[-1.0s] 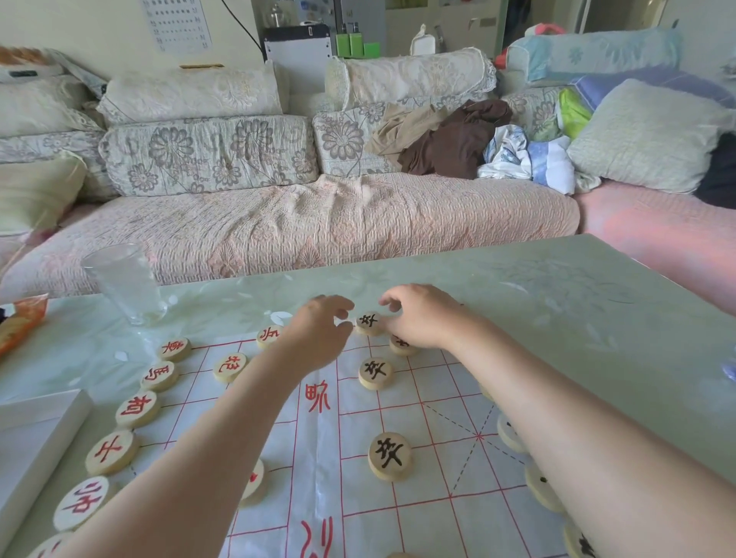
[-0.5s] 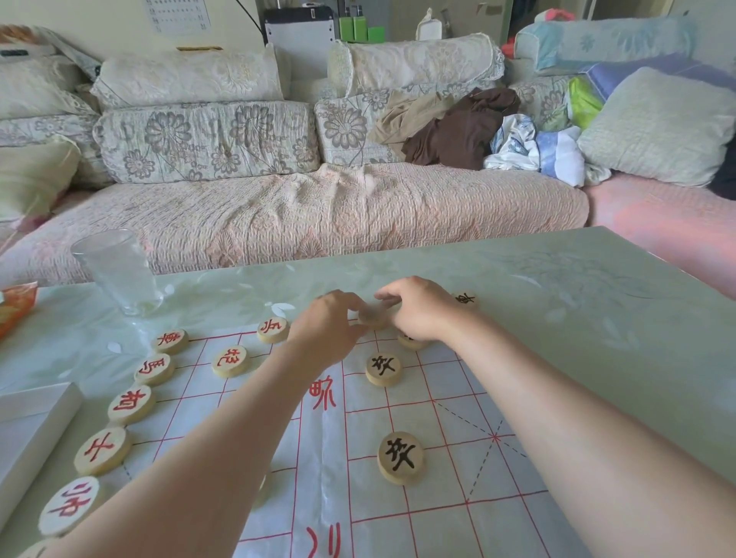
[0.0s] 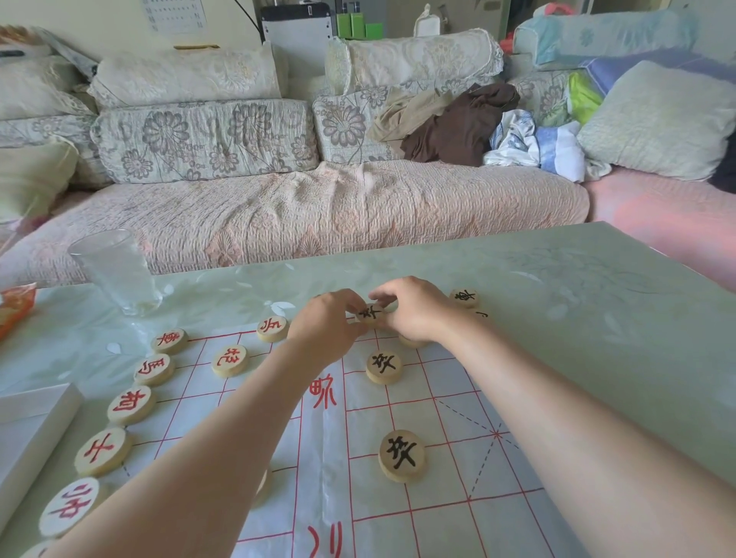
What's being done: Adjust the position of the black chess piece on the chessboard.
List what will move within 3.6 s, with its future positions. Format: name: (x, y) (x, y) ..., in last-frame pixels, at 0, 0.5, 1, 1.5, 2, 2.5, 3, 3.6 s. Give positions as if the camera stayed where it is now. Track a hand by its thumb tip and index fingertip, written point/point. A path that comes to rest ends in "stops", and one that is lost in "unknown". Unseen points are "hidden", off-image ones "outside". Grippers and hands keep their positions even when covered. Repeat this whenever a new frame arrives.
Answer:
round wooden chess piece with black 卒: (383, 366) (383, 366) (383, 368) (382, 368) (380, 366) (378, 366) (377, 383) (377, 383)
left hand: (368, 321)/(363, 304) (366, 367)/(386, 340) (383, 379)/(381, 340) (391, 381)/(380, 337) (385, 384)/(377, 344) (384, 379)/(376, 343) (372, 428)/(383, 394) (389, 473)/(393, 417)
right hand: (374, 316)/(370, 289) (431, 329)/(400, 306) (415, 335)/(394, 301) (403, 335)/(393, 305) (374, 385)/(383, 362) (371, 384)/(376, 362) (397, 442)/(394, 401) (402, 489)/(392, 439)

